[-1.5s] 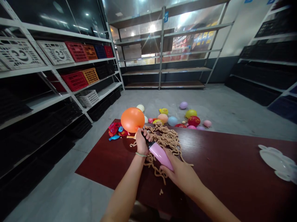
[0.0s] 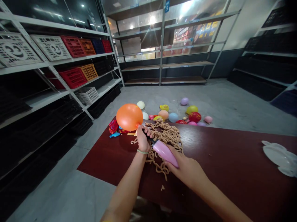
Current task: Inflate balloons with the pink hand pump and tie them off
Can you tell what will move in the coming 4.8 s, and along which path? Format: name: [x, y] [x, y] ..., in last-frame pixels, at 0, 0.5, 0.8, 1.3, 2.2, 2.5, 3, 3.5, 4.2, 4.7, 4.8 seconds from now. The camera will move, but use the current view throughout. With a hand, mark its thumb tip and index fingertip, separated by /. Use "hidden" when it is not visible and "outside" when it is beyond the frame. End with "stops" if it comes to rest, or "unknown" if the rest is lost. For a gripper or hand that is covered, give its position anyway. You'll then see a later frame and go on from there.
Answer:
orange balloon: [129, 117] [132, 117] [130, 117] [131, 117] [129, 116] [128, 114] [125, 115] [131, 113] [130, 112] [119, 117] [121, 117]
pink hand pump: [162, 150] [183, 171] [165, 152] [183, 171] [183, 169] [164, 150] [183, 168] [165, 152] [161, 149] [178, 165] [172, 160]
right hand: [170, 162]/[167, 146] [197, 189]/[191, 165] [173, 164]/[170, 147] [194, 188]/[189, 165] [194, 185]/[189, 164] [172, 162]/[169, 145] [194, 183]/[189, 161] [173, 166]/[171, 147] [168, 160]/[166, 145] [188, 178]/[184, 159] [180, 171]/[177, 154]

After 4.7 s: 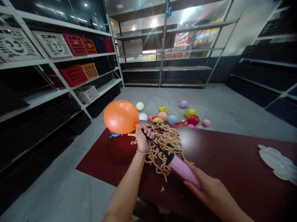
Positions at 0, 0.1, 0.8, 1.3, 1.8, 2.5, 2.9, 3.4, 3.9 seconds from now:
orange balloon: [121, 117] [122, 117] [118, 116] [128, 113] [126, 113] [137, 102] [145, 110] [151, 108] [184, 119]
pink hand pump: [179, 166] [172, 161] [181, 169] [160, 149] [193, 158] [163, 133] [166, 132] [169, 133] [165, 133]
left hand: [140, 123]/[143, 128] [141, 123]/[144, 128] [138, 122]/[141, 127] [141, 124]/[144, 128] [139, 121]/[142, 127] [147, 125]/[148, 130] [153, 130]/[154, 136] [156, 134]/[155, 140] [167, 143]/[163, 147]
right hand: [188, 180]/[183, 160] [180, 172]/[177, 155] [192, 185]/[188, 164] [166, 160]/[166, 145] [202, 171]/[201, 154] [173, 139]/[170, 130] [175, 139]/[174, 130] [177, 139]/[179, 127] [173, 141]/[159, 132]

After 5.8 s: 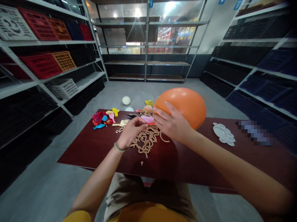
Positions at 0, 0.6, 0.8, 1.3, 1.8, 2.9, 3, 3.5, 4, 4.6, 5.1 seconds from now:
orange balloon: [180, 109] [128, 94] [114, 104] [112, 104] [145, 106] [160, 144] [161, 145] [166, 143] [170, 126] [164, 92] [148, 86]
short beige string piece: hidden hidden hidden [148, 110] [140, 88] [146, 110] [146, 112] [147, 112] [146, 114] [151, 104] [151, 104]
left hand: [149, 125]/[147, 124] [112, 113]/[113, 114] [103, 115]/[104, 115] [107, 114]/[108, 113] [139, 115]/[140, 115] [143, 115]/[145, 117] [143, 115]/[144, 117] [145, 116]/[147, 117] [146, 108]/[145, 110] [149, 103]/[147, 106] [148, 104]/[147, 108]
right hand: [158, 123]/[154, 121] [136, 125]/[133, 124] [135, 127]/[135, 128] [147, 110]/[147, 112] [144, 85]/[143, 87] unknown

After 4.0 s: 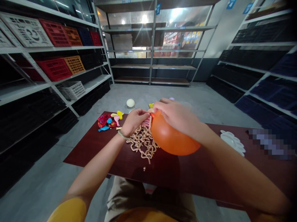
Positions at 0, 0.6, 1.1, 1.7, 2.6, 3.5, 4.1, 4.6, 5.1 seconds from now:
orange balloon: [174, 133] [169, 98] [154, 92] [163, 116] [174, 145] [173, 146] [168, 130] [170, 118] [170, 129]
short beige string piece: [150, 120] [156, 110] [156, 110] [163, 122] [162, 125] [157, 124] [156, 125] [148, 125] [148, 125]
left hand: [150, 114]/[149, 116] [154, 109]/[152, 111] [153, 110]/[152, 113] [155, 118]/[156, 116] [159, 130]/[160, 135] [154, 125]/[157, 135] [150, 124]/[150, 126] [156, 130]/[153, 128] [154, 126]/[152, 126]
right hand: [165, 111]/[158, 114] [155, 124]/[160, 117] [161, 118]/[160, 117] [171, 128]/[171, 132] [167, 120]/[168, 125] [161, 117]/[158, 124] [167, 127]/[164, 128] [158, 122]/[157, 125] [156, 124]/[158, 127]

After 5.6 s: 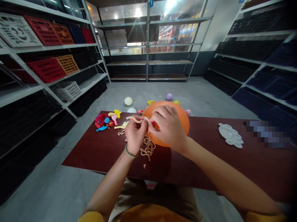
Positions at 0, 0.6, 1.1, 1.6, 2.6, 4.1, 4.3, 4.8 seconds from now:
orange balloon: [166, 123] [167, 131] [167, 143] [169, 145] [161, 124] [146, 93] [150, 100] [161, 97]
short beige string piece: [144, 120] [147, 123] [149, 124] [150, 125] [151, 124] [145, 124] [149, 127] [163, 123]
left hand: [146, 119]/[144, 119] [149, 121]/[148, 123] [150, 121]/[150, 122] [150, 122]/[150, 124] [149, 122]/[148, 123] [150, 124]/[149, 125] [156, 127]/[154, 130] [159, 127]/[159, 119]
right hand: [153, 120]/[153, 124] [151, 121]/[153, 123] [156, 117]/[153, 119] [155, 120]/[153, 123] [158, 122]/[154, 114] [177, 111]/[185, 100] [175, 113]/[180, 99] [181, 106]/[190, 94]

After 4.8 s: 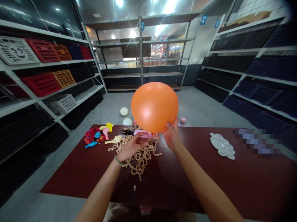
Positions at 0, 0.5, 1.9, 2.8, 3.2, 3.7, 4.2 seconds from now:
orange balloon: [155, 107] [158, 107] [150, 124] stops
short beige string piece: [151, 138] [159, 127] hidden hidden hidden hidden hidden
cream uninflated balloon: [116, 139] [116, 139] [108, 141] [130, 137] [147, 135] [145, 140] [130, 135]
left hand: [147, 142]/[148, 134] [154, 116]/[141, 101] [97, 136]/[99, 134] [123, 137]/[128, 135] [141, 136]/[141, 136] [140, 138]/[147, 149] [133, 134]/[136, 131]
right hand: [166, 121]/[175, 108] [165, 113]/[176, 103] [108, 142]/[107, 142] [130, 129]/[131, 127] [154, 128]/[155, 127] [146, 141]/[144, 141] [143, 143]/[138, 142]

